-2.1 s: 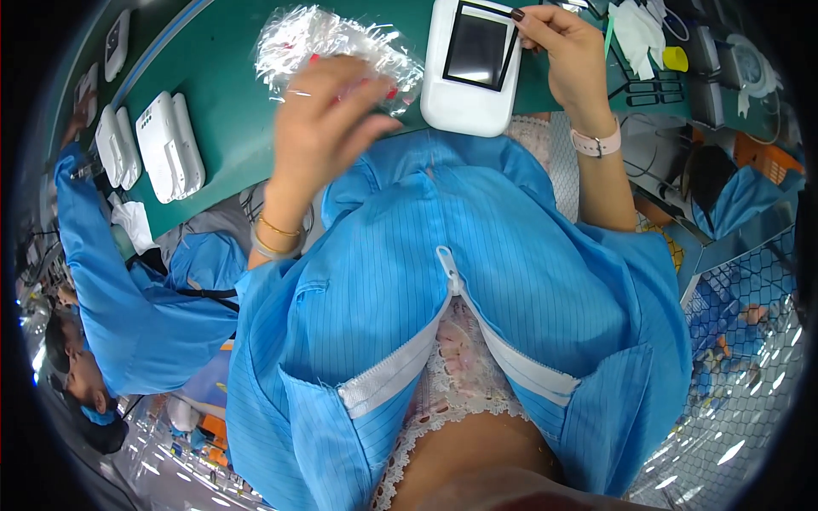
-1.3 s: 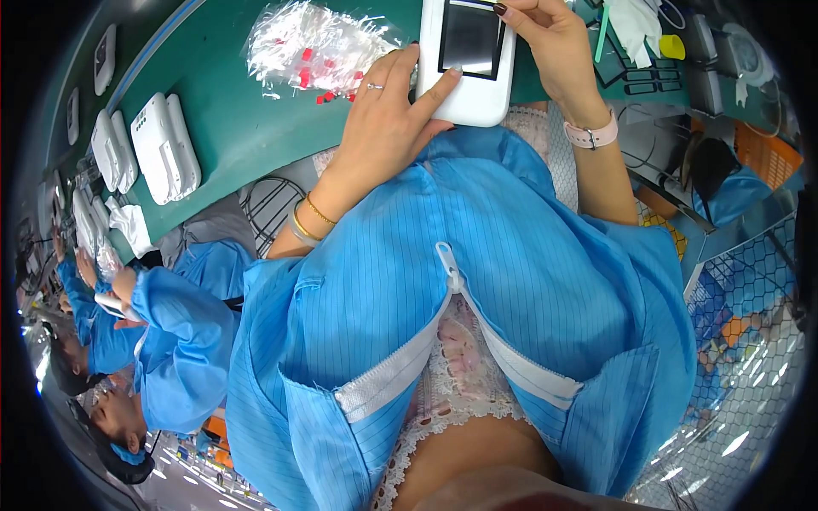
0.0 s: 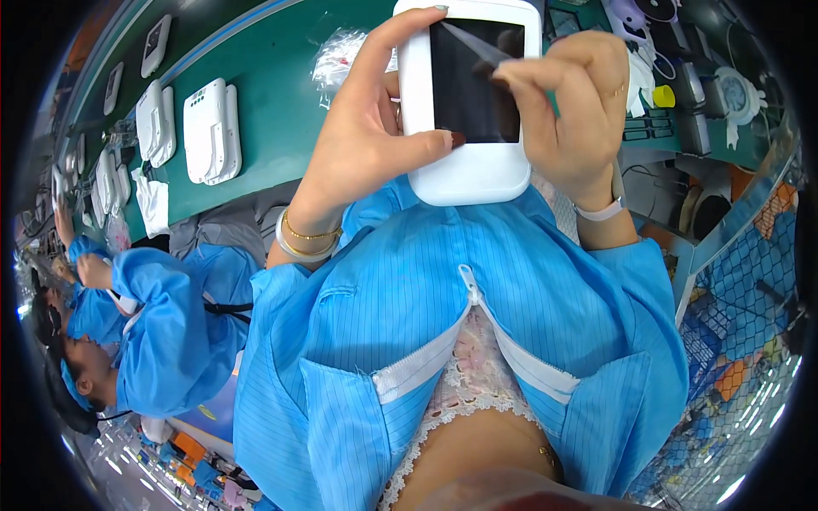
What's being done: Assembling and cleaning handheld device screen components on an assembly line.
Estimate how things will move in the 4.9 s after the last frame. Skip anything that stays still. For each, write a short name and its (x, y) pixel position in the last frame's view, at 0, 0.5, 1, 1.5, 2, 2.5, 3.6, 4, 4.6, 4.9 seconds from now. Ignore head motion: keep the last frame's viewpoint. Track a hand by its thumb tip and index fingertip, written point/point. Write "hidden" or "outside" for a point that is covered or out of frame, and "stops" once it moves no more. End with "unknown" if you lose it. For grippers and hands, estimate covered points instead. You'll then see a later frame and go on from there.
white handheld device: (468, 100) (469, 104) (485, 113) (460, 77) (440, 84) (398, 75) outside stops
white handheld device: hidden hidden hidden outside hidden hidden outside (325, 69) (280, 92) (291, 157)
black-bordered screen cover: (477, 82) (467, 80) (498, 105) (468, 70) (434, 79) (370, 71) outside stops
clear film with red tab: hidden hidden hidden hidden hidden hidden hidden (334, 52) (335, 111) hidden
left hand: (448, 147)/(432, 17) (448, 146)/outside (455, 169)/(444, 12) (438, 135)/(422, 34) (417, 64)/outside (375, 60)/outside outside (267, 46)/(332, 21) (250, 121)/(271, 59) (224, 176)/(311, 95)
right hand: (508, 83)/(517, 72) (500, 292)/(515, 270) (582, 87)/(608, 61) (506, 36)/outside (469, 29)/outside (420, 21)/outside outside (341, 109)/(312, 68) (309, 114)/(315, 103) outside

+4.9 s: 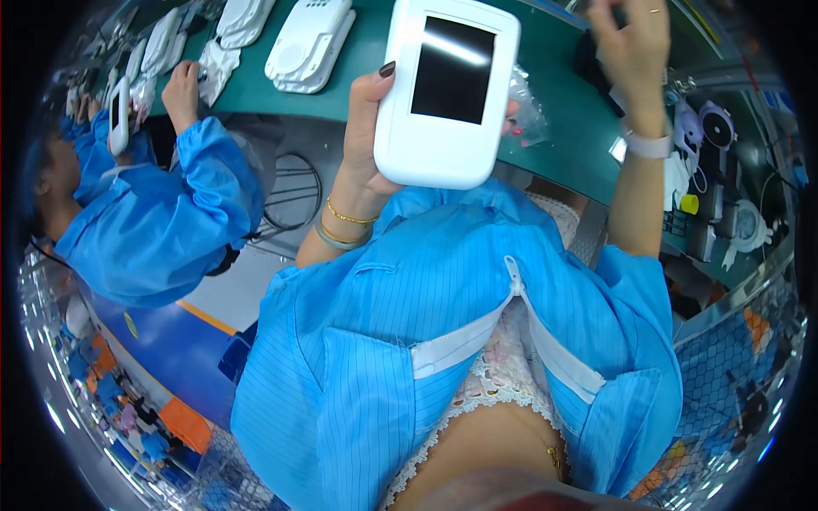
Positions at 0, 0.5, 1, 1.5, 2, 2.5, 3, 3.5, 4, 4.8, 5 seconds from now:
white handheld device: (447, 89) (447, 31) outside (569, 128) (568, 133) (572, 136) stops
black-bordered screen cover: hidden hidden hidden hidden hidden hidden (650, 118) (541, 113) (566, 141) (572, 153) (548, 164)
left hand: (372, 64)/(478, 54) (376, 6)/outside unknown
right hand: outside/(612, 7) (516, 88)/(516, 66) (604, 130)/(609, 125) (607, 107)/(622, 86) (609, 100)/(615, 83) (609, 96)/(615, 86) (665, 105)/(673, 92) (595, 148)/(577, 90) (591, 123)/(582, 119) (589, 145)/(614, 108) (567, 169)/(593, 136)

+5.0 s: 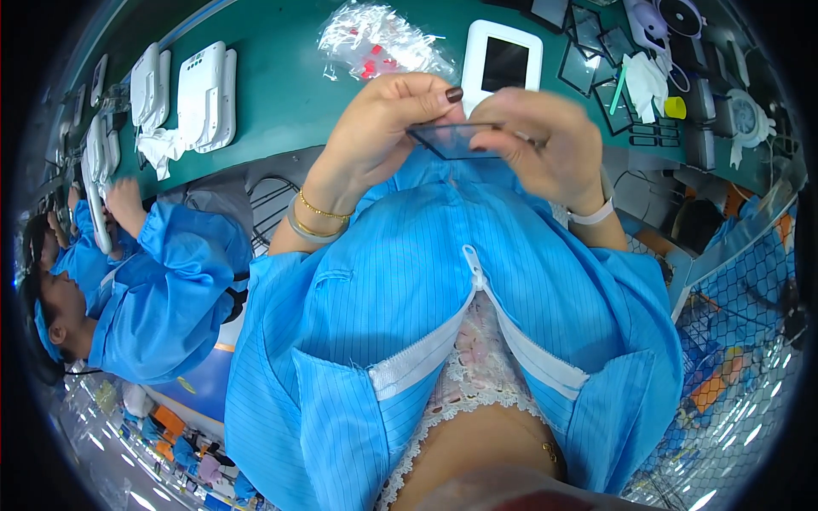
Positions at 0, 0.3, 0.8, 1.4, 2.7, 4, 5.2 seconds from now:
white handheld device: (501, 74) (501, 74) (501, 74) (501, 84) (509, 59) (508, 54) (482, 47)
black-bordered screen cover: (454, 139) (462, 139) (525, 64) (503, 71) (511, 54) (511, 35) (491, 47)
clear backing film: (450, 134) (445, 121) (355, 17) hidden hidden hidden hidden
left hand: (441, 89)/(456, 107) (438, 97)/(446, 112) (374, 61)/(373, 39) (473, 145)/(494, 106) (471, 119)/outside (495, 117)/outside (455, 104)/outside
right hand: (481, 136)/(493, 87) (482, 157)/(484, 139) (573, 53)/(572, 48) (534, 45)/(532, 47) (560, 22)/(569, 6) (521, 295)/(546, 273) (538, 1)/outside

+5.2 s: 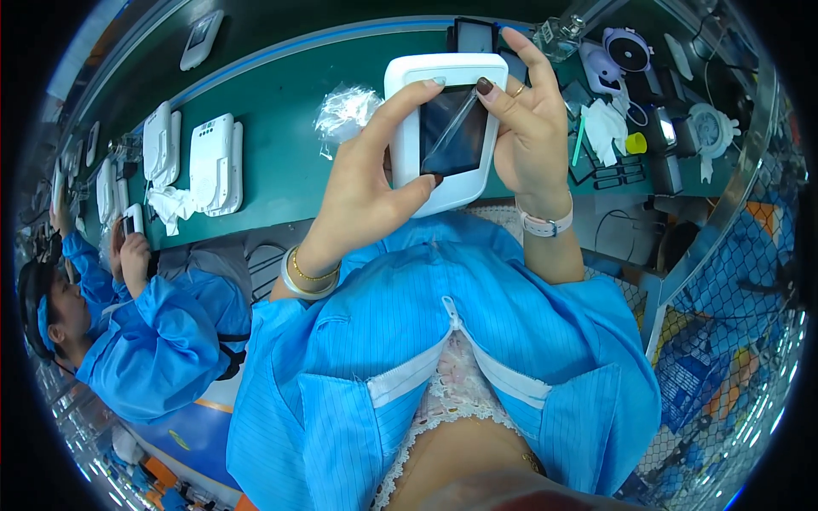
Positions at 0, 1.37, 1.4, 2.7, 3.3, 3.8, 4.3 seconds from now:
white handheld device: (445, 134) (271, 121) (266, 120) hidden hidden hidden hidden
white handheld device: (211, 164) (211, 164) (211, 164) (214, 154) (325, 151) (282, 167) (289, 212)
black-bordered screen cover: (452, 132) (286, 118) (281, 117) hidden hidden hidden hidden
clear film with red tab: hidden hidden hidden (207, 139) (338, 139) (335, 171) hidden
left hand: (428, 181)/(431, 85) (274, 112)/(236, 88) (270, 110)/(236, 88) (170, 171)/(216, 111) (285, 147)/(328, 107) (261, 167)/(278, 117) (203, 213)/(278, 153)
right hand: (488, 86)/(507, 34) (300, 78)/(303, 40) (294, 80)/(297, 40) (284, 88)/(272, 79) (338, 190)/(339, 168) (328, 166)/(320, 157) (386, 87)/(381, 78)

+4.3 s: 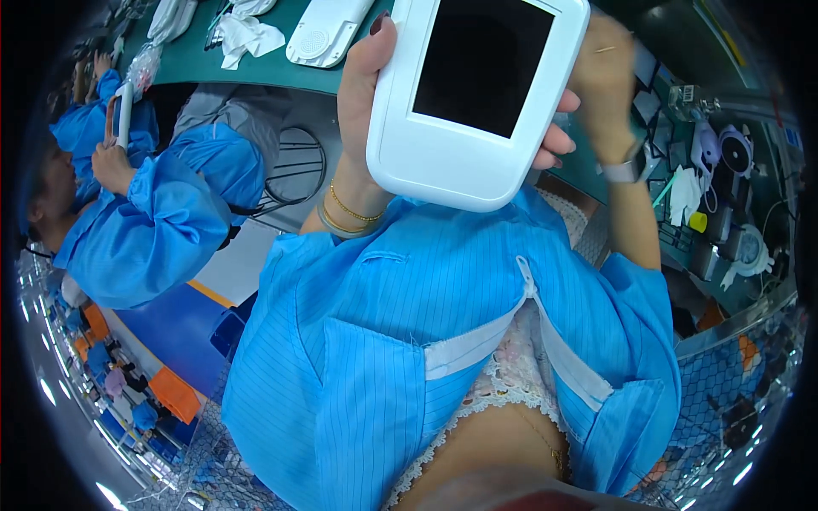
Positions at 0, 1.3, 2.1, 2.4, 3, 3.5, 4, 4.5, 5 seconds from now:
white handheld device: (476, 89) (607, 121) (601, 151) stops
black-bordered screen cover: hidden hidden (681, 141) (581, 129) (589, 155) (603, 151) (587, 162) (579, 156) (658, 175)
clear backing film: hidden hidden hidden hidden hidden hidden (586, 159) (566, 131) (512, 4)
left hand: (348, 26)/(497, 26) (614, 58)/(639, 118) (593, 136)/(601, 106) (583, 94)/(589, 99) (564, 104)/(581, 113) (575, 78)/(593, 103) (584, 110)/(584, 129) (571, 101)/(568, 116) (496, 3)/(498, 3)
right hand: (573, 47)/(574, 37) (646, 122)/(661, 109) (690, 131)/(698, 121) (596, 168)/(625, 136) (622, 142)/(614, 134) (626, 151)/(629, 133) (619, 169)/(628, 145) (593, 171)/(608, 161) (661, 215)/(664, 209)

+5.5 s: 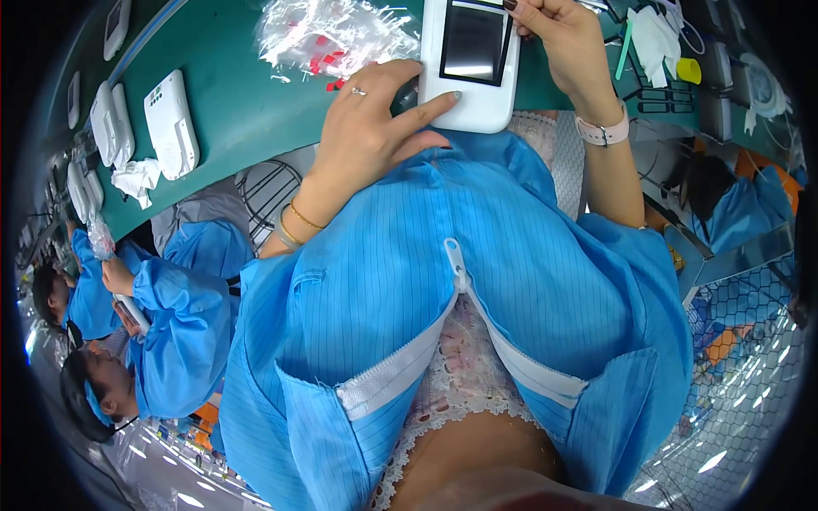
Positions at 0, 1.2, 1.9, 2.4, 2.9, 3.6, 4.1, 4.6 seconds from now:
white handheld device: (469, 59) (463, 50) (478, 32) (471, 52) (472, 67) (464, 69) (462, 33) (439, 35)
black-bordered screen cover: (477, 41) (468, 38) (490, 18) (483, 34) (479, 37) (481, 65) (464, 27) (439, 30)
left hand: (439, 144)/(453, 101) (438, 102)/(388, 5) (455, 93)/outside (453, 116)/outside (456, 137)/outside (437, 140)/outside (323, 5)/outside (333, 40)/outside
right hand: (513, 6)/(513, 15) (519, 8)/(519, 5) outside outside (496, 302)/(538, 298) outside outside outside

